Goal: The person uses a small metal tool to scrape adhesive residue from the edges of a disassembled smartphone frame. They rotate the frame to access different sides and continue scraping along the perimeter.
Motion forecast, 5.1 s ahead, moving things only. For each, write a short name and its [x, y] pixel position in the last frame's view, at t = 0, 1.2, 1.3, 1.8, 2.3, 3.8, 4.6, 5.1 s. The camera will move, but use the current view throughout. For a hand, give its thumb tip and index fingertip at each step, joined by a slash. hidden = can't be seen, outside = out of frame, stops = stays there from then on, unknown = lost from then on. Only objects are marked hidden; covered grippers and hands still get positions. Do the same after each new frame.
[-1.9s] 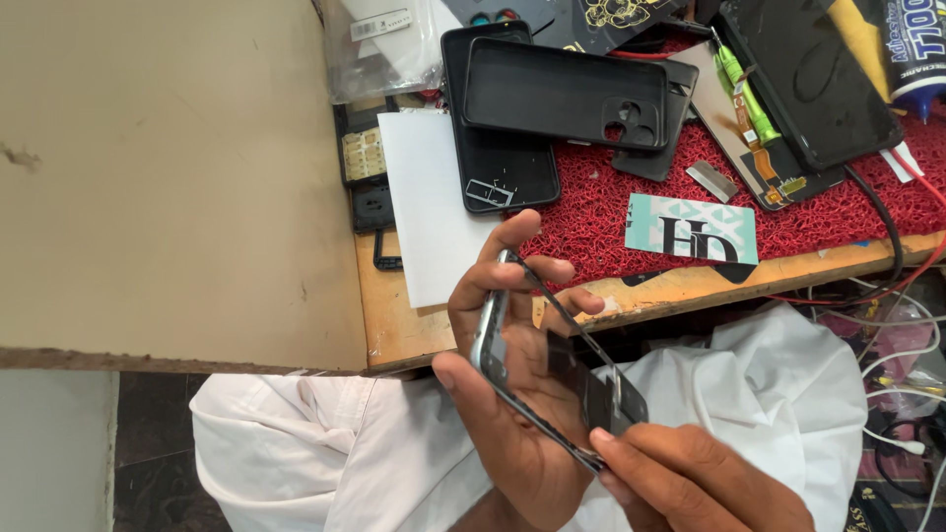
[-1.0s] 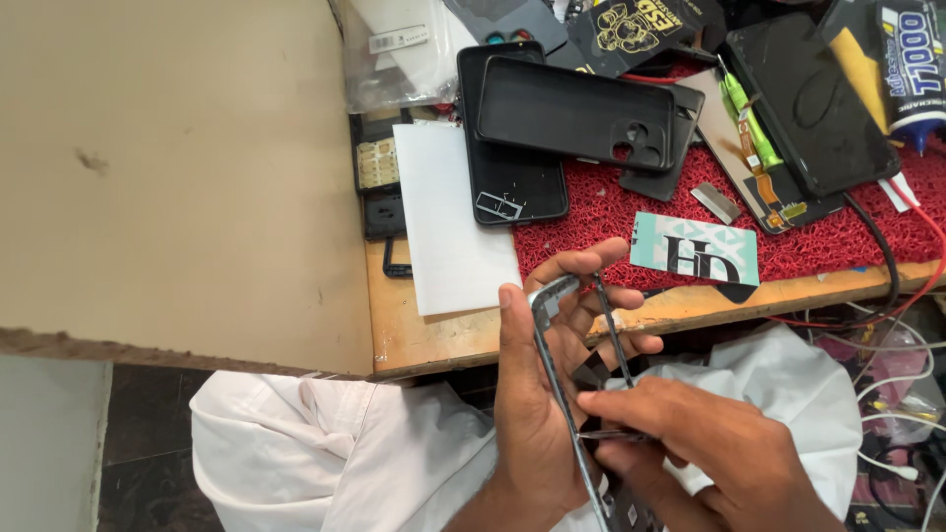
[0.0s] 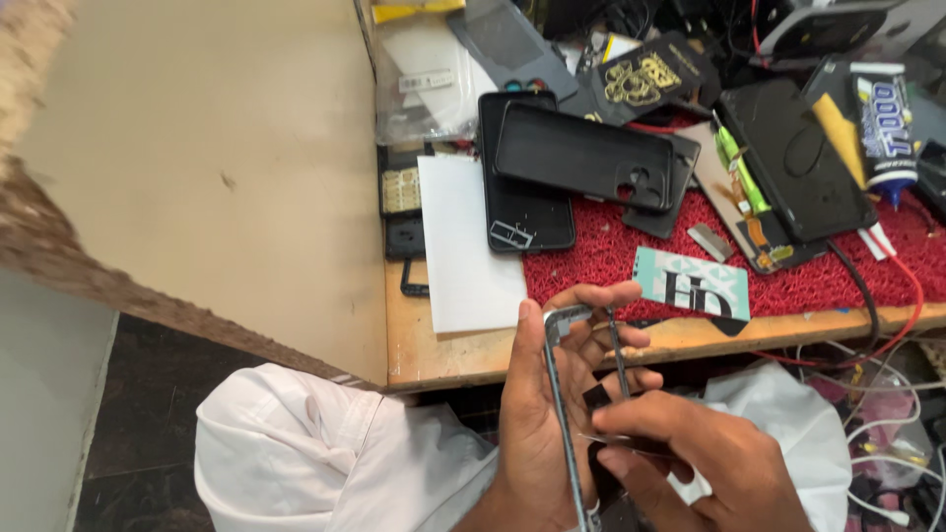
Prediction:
gray smartphone frame: [594, 433] [560, 401] [565, 403] [641, 398] [648, 408] [532, 321] [447, 288] [455, 274]
small metal tweezers: [628, 443] hidden hidden hidden [730, 224] [710, 346] [738, 373] outside
teal HD card: [692, 284] [692, 284] [692, 284] [692, 284] [692, 284] [682, 280] [709, 260] [709, 260]
left hand: [517, 315]/[599, 311] [489, 287]/[565, 285] [485, 283]/[563, 281] [468, 318]/[574, 266] [600, 344]/[711, 351] [597, 363]/[587, 294] [519, 349]/[532, 314] unknown

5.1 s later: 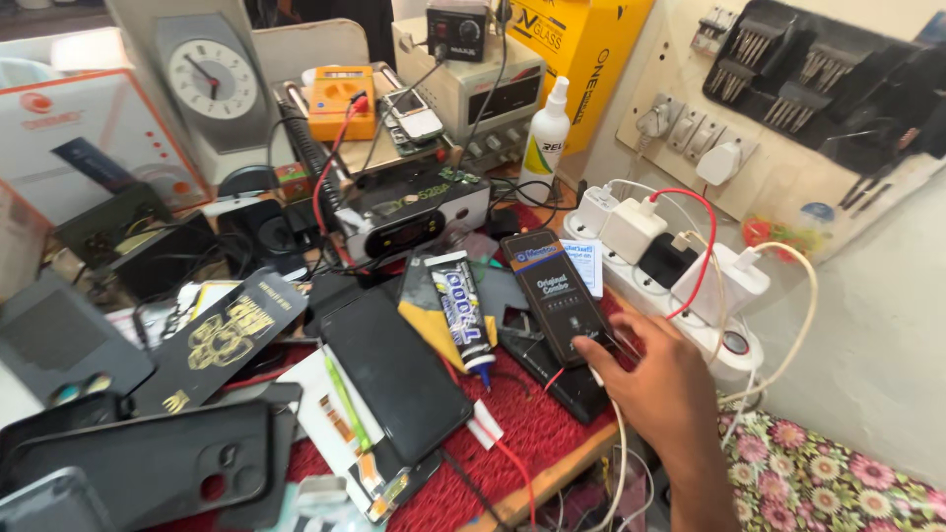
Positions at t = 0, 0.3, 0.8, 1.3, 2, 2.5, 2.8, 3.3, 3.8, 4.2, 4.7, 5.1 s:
small metal tweezers: [618, 346] [589, 330] [576, 454] outside outside outside outside outside outside outside outside outside
right hand: [576, 343]/[614, 320] [535, 349]/[594, 308] [543, 448]/[542, 427] outside outside outside outside outside outside outside outside outside

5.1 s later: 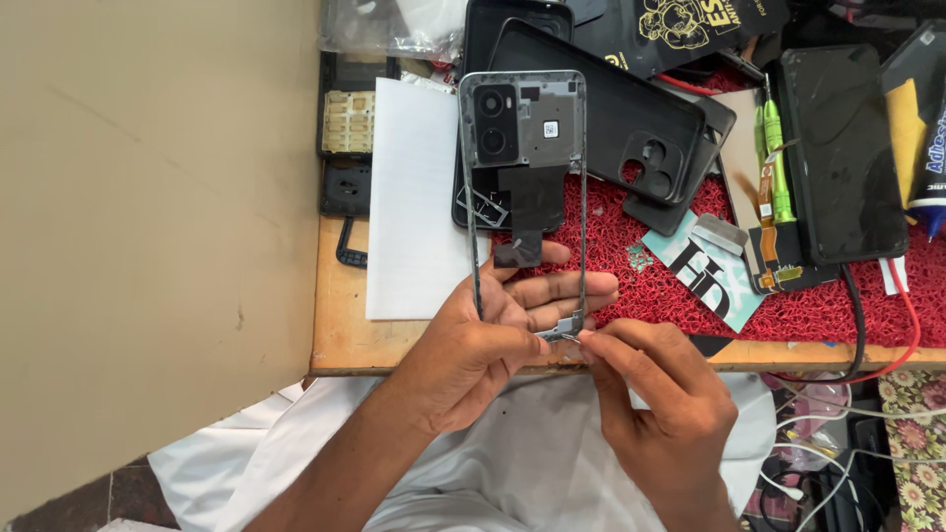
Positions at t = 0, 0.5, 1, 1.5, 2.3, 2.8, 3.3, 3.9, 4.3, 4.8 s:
small metal tweezers: [594, 350] [600, 361] [606, 368] [600, 371] [607, 388] [604, 383] [602, 381] [601, 373] [597, 385] [593, 368]
right hand: [589, 348]/[591, 329] [582, 352]/[595, 340] [576, 350]/[586, 344] [576, 358]/[595, 351] [576, 362]/[592, 358] [582, 364]/[608, 354] [575, 363]/[595, 347] [582, 356]/[586, 355] [572, 366]/[592, 361] [581, 366]/[598, 349]

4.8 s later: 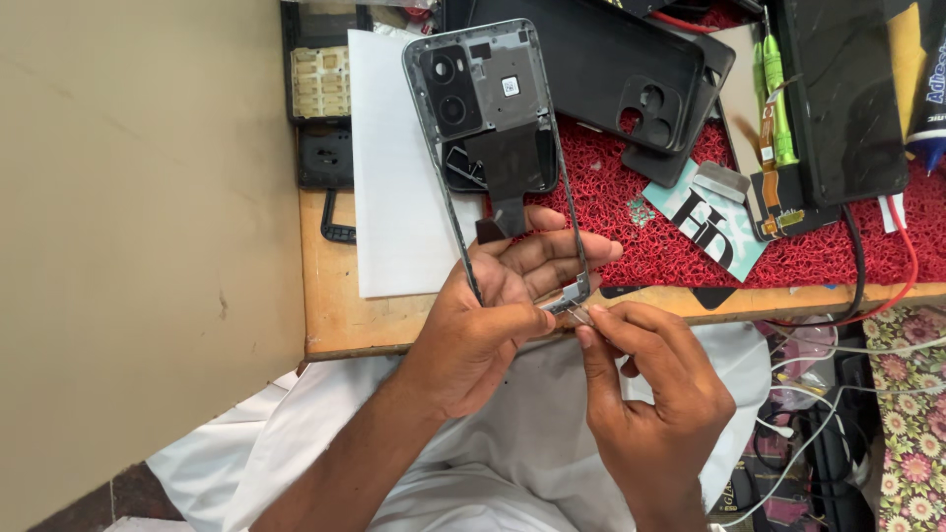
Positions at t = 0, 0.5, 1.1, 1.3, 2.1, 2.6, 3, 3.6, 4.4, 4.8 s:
gray smartphone frame: [498, 173] [502, 168] [501, 170] [500, 170] [505, 171] [524, 175] [523, 172] [534, 173] [524, 181] [525, 176]
right hand: [582, 328]/[599, 310] [580, 325]/[591, 312] [577, 330]/[582, 321] [590, 326]/[610, 311] [590, 316]/[602, 304] [588, 321]/[591, 314] [587, 325]/[590, 313] [587, 323]/[584, 314] [592, 325]/[613, 312] [585, 331]/[594, 316]

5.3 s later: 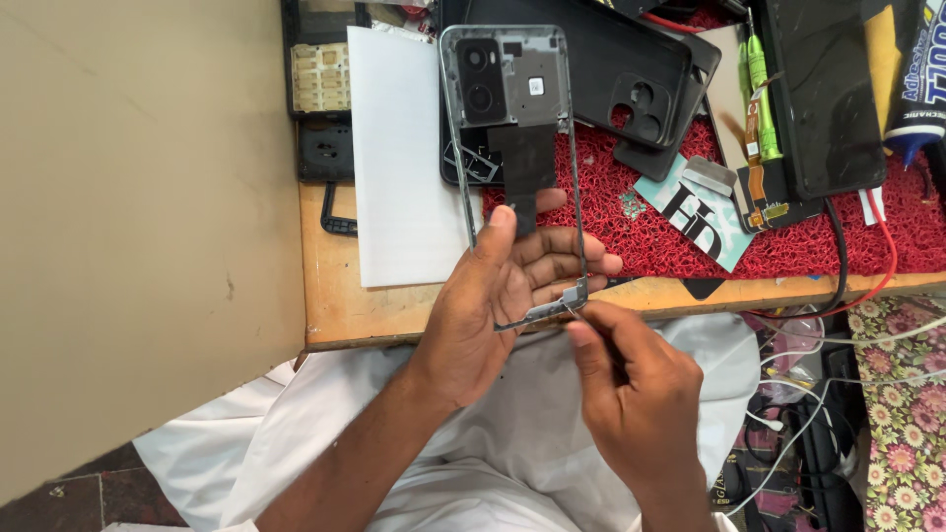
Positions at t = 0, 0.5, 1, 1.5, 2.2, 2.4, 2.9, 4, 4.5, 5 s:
small metal tweezers: [599, 338] [594, 343] [599, 341] [594, 347] [587, 359] [567, 354] [591, 355] [591, 350] [589, 347] [600, 354]
right hand: [569, 324]/[579, 315] [565, 325]/[583, 315] [572, 323]/[585, 315] [570, 329]/[574, 319] [554, 335]/[572, 320] [550, 338]/[559, 326] [559, 334]/[574, 318] [561, 323]/[565, 314] [559, 325]/[561, 318] [563, 328]/[572, 319]

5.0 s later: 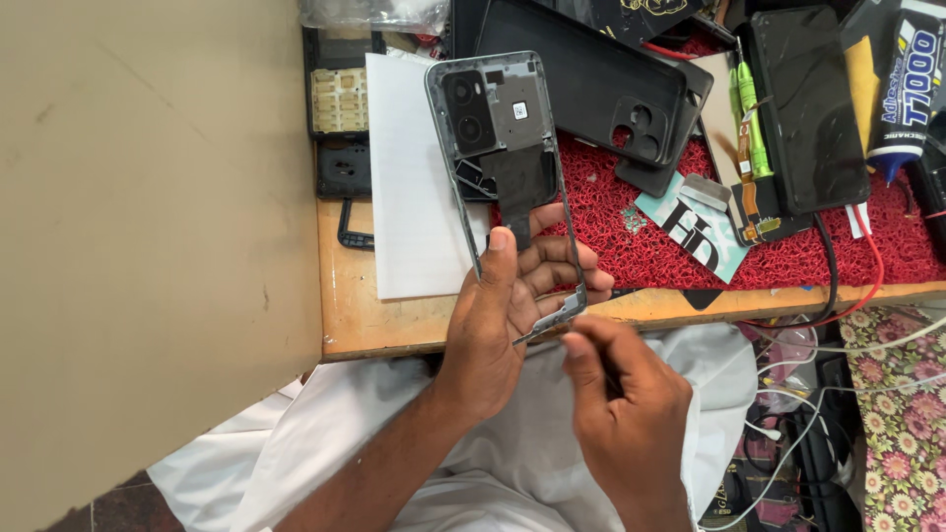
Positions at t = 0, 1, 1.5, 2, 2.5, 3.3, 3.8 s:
left hand: [492, 235]/[564, 213] [492, 234]/[563, 212] [492, 234]/[563, 211] [488, 235]/[562, 212] [489, 235]/[562, 210] [471, 230]/[561, 206] [456, 230]/[569, 206]

